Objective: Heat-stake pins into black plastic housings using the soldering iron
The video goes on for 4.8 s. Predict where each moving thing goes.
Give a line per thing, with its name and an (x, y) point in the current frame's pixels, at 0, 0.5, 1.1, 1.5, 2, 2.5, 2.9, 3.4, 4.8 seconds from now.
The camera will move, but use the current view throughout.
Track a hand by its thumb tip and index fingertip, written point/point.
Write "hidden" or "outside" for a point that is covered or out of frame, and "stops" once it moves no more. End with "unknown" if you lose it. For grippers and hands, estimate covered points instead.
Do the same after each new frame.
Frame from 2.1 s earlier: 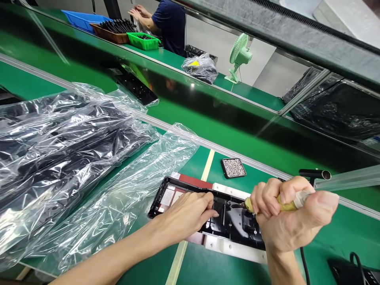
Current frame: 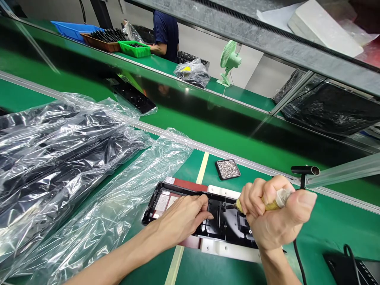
right hand: (307, 185)/(269, 205) (312, 187)/(269, 206) (308, 184)/(268, 205) (310, 185)/(270, 206) (309, 184)/(272, 207) (308, 184)/(271, 206) (309, 186)/(271, 208) (304, 182)/(272, 205) (296, 181)/(273, 204)

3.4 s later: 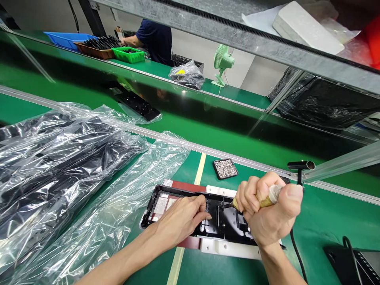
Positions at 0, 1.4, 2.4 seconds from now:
right hand: (292, 177)/(264, 201) (284, 177)/(264, 200) (279, 179)/(267, 200)

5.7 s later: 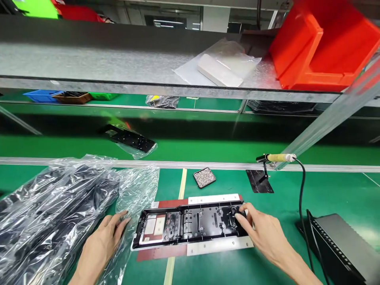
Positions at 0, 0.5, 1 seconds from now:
black plastic housing: (191, 224) (189, 221) (200, 217)
clear plastic bag: (128, 218) (123, 228) (121, 230)
right hand: (239, 214)/(241, 215) (235, 214)/(236, 209) (241, 215)/(245, 208)

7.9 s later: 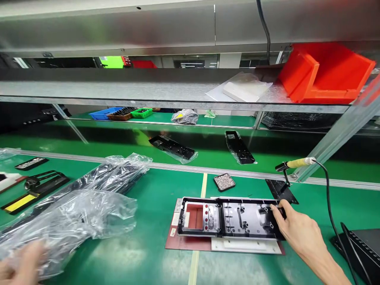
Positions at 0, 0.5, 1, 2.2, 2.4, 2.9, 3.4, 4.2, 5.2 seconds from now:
soldering iron with yellow handle: (297, 163) (297, 163) (297, 163) (303, 160) (305, 159) (339, 165) (325, 178) (298, 201) (268, 203)
black plastic housing: (229, 219) (212, 222) (213, 221) (217, 222) stops
right hand: (272, 207)/(278, 212) (254, 208)/(256, 209) (248, 214)/(254, 217) unknown

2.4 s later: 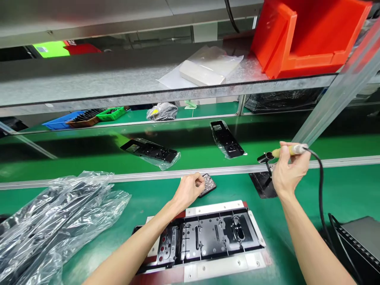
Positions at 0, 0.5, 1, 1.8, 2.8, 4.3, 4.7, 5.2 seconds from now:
soldering iron with yellow handle: (286, 151) (328, 168) (309, 193) (269, 245) (235, 234) (233, 233) (230, 232) (233, 229)
left hand: (200, 184)/(204, 187) (222, 233)/(225, 238) (225, 241)/(229, 245) (214, 250)/(229, 242) (198, 242)/(204, 234) (210, 185)/(207, 184) (204, 185)/(205, 188) (216, 219)/(219, 221)
right hand: (288, 147)/(288, 146) (347, 161)/(354, 159) unknown

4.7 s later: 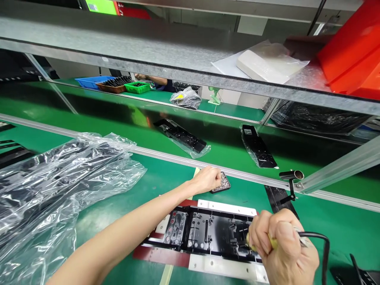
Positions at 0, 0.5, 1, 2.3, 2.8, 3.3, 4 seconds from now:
soldering iron with yellow handle: (270, 241) (273, 239) (277, 241) stops
left hand: (220, 181)/(219, 185) (231, 220)/(233, 222) (237, 225)/(236, 230) (219, 179)/(219, 183) (228, 182)/(225, 184) (230, 181)/(227, 180) (210, 218)/(209, 222)
right hand: (278, 216)/(274, 242) (283, 212)/(279, 237) (285, 213)/(283, 241) (286, 218)/(281, 246) (286, 220)/(281, 248) (285, 219)/(281, 247) (284, 217)/(284, 245)

